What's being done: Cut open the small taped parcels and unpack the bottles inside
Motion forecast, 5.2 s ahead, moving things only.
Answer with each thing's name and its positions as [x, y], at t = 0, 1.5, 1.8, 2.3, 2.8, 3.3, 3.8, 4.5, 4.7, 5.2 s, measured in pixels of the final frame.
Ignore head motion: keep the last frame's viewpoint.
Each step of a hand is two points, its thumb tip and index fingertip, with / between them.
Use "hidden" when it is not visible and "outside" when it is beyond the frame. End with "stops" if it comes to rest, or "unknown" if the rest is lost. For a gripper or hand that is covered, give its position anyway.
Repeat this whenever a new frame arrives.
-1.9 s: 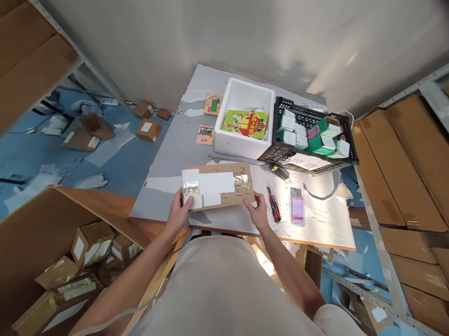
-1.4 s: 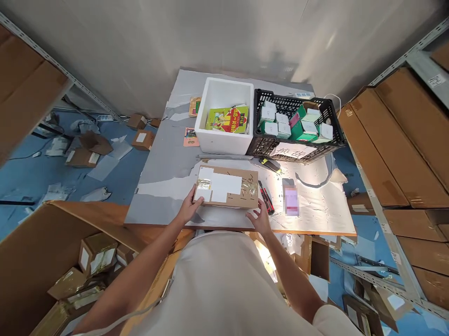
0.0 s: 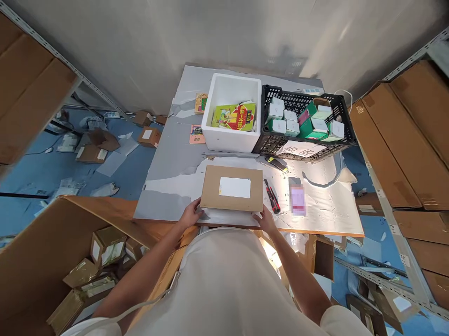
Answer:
red and black utility knife: [272, 197] [272, 197] [272, 197] [272, 197] [272, 197] [272, 197] [272, 194] [271, 191] [273, 189] [228, 180]
left hand: [205, 209]/[205, 197] [200, 191]/[204, 187] [207, 206]/[208, 198] [207, 183]/[206, 189] [204, 186]/[205, 182] [211, 204]/[210, 196] [209, 182]/[206, 188] [216, 190]/[204, 179] [221, 198]/[218, 188] [218, 198]/[219, 189]
right hand: [255, 215]/[254, 202] [266, 197]/[258, 196] [255, 212]/[254, 200] [261, 190]/[260, 197] [264, 195]/[258, 190] [255, 208]/[254, 197] [261, 184]/[260, 194] [270, 201]/[273, 194] [274, 195]/[274, 193] [242, 185]/[228, 178]

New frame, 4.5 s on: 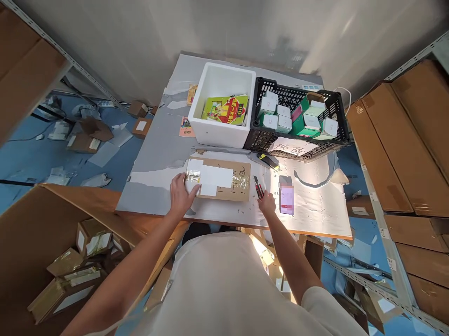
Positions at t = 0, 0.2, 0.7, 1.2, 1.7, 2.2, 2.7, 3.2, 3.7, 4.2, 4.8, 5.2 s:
red and black utility knife: [259, 189] [261, 187] [200, 174] [167, 169] [154, 170] [230, 178] [262, 187] [250, 190] [247, 189] [243, 190] [238, 188] [233, 194]
left hand: [198, 186]/[187, 174] [203, 194]/[201, 184] [200, 193]/[202, 185] [201, 195]/[203, 185] [203, 197]/[203, 185] [204, 196]/[203, 184] [204, 197]/[202, 184] [210, 195]/[208, 167] [209, 196]/[208, 168] [210, 197]/[208, 168] [211, 194]/[207, 165] [214, 195]/[207, 164]
right hand: [258, 200]/[262, 192] [262, 194]/[263, 191] [225, 182]/[211, 173] [221, 180]/[202, 175] [222, 180]/[201, 174] [275, 184]/[251, 180] [286, 199]/[276, 184] [262, 201]/[266, 188] [262, 201]/[266, 189] [259, 202]/[264, 190] [259, 201]/[259, 185] [260, 206]/[259, 189]

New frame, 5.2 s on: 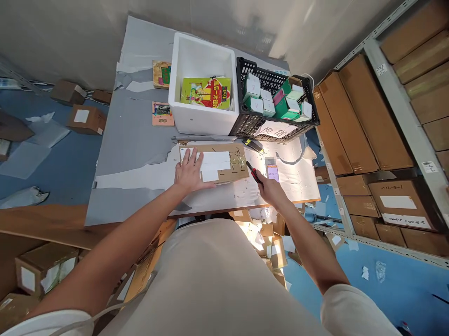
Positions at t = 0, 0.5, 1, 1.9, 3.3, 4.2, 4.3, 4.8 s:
red and black utility knife: [255, 175] [272, 186] [242, 170] [236, 207] [253, 173] [256, 174] [255, 175] [263, 182]
left hand: [216, 184]/[202, 153] [214, 178]/[200, 151] [180, 175]/[182, 177] [202, 147]/[199, 134] [208, 181]/[198, 153] [211, 176]/[196, 152] [211, 176]/[196, 151] [206, 174]/[187, 149]
right hand: [262, 186]/[257, 171] [268, 196]/[272, 182] [243, 171]/[243, 168] [241, 207]/[233, 201] [253, 174]/[254, 163] [257, 177]/[250, 163] [257, 179]/[251, 165] [259, 186]/[258, 179]

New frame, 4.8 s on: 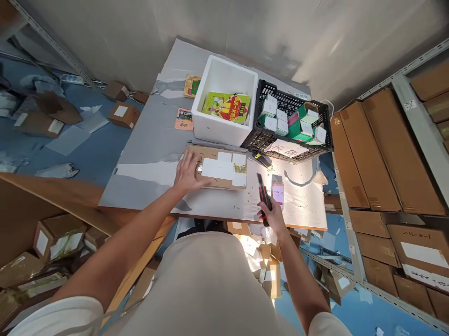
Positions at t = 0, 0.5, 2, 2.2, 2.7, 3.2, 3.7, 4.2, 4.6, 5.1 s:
taped cardboard parcel with white labels: [215, 167] [218, 174] [223, 164] [221, 163] [221, 162] [221, 162] [224, 163] stops
red and black utility knife: [264, 198] [257, 183] [256, 166] [223, 163] [207, 157] [247, 164] [277, 179] [265, 186] [266, 186] [263, 197]
left hand: [210, 180]/[198, 155] [191, 179]/[189, 175] [204, 178]/[206, 168] [211, 183]/[212, 171] [212, 183]/[212, 170] [209, 178]/[212, 170] [220, 181]/[217, 163] [225, 175]/[216, 149] stops
right hand: [259, 202]/[260, 195] [247, 186]/[251, 185] [249, 171]/[251, 167] [229, 169]/[221, 160] [218, 162]/[205, 155] [257, 167]/[243, 163] [278, 184]/[278, 171] [264, 185]/[265, 174] [265, 187]/[264, 175] [265, 201]/[262, 187]

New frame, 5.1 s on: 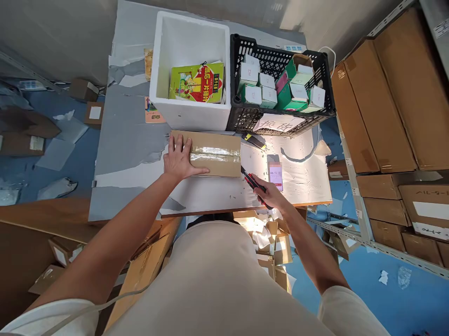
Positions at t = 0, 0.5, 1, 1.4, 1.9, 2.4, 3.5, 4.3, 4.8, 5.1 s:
taped cardboard parcel with white labels: [206, 155] [206, 155] [200, 166] [200, 168] [196, 170] [188, 168] stops
red and black utility knife: [255, 186] [242, 180] [226, 167] [232, 200] [231, 192] [238, 179] [241, 184] [230, 180] [232, 191] [245, 191]
left hand: [208, 170]/[190, 139] [176, 137]/[177, 130] [178, 194]/[174, 195] [184, 163]/[176, 146] [168, 153]/[163, 149] [180, 182]/[177, 160] [195, 190]/[183, 158] [196, 188]/[182, 157] stops
right hand: [256, 191]/[252, 174] [243, 176]/[245, 175] [226, 166]/[228, 161] [228, 198]/[229, 193] [232, 189]/[236, 181] [235, 177]/[242, 166] [241, 186]/[239, 169] [236, 192]/[235, 173] [237, 198]/[236, 179] [245, 197]/[250, 179]

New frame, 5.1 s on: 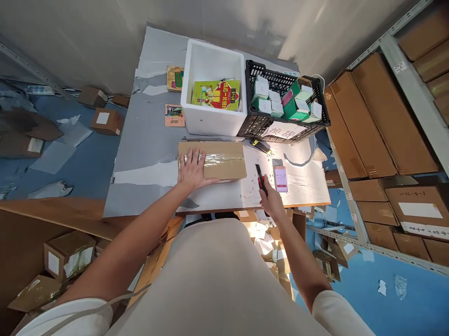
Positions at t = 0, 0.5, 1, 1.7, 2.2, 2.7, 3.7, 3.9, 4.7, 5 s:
red and black utility knife: [262, 183] [249, 175] [251, 185] stops
left hand: [218, 179]/[205, 152] [211, 187]/[209, 172] [212, 190]/[210, 172] [198, 187]/[191, 152] [180, 181]/[183, 138] [182, 179]/[184, 140] [202, 175]/[207, 143] [207, 171]/[206, 138] [184, 166]/[193, 134] [183, 171]/[191, 135]
right hand: [261, 190]/[264, 175] [250, 188]/[252, 177] [222, 158]/[220, 147] [229, 136]/[223, 127] [229, 180]/[227, 160] [236, 182]/[232, 182] [229, 173]/[227, 163] [224, 171]/[225, 158] [245, 165]/[241, 156] [258, 167]/[257, 149]

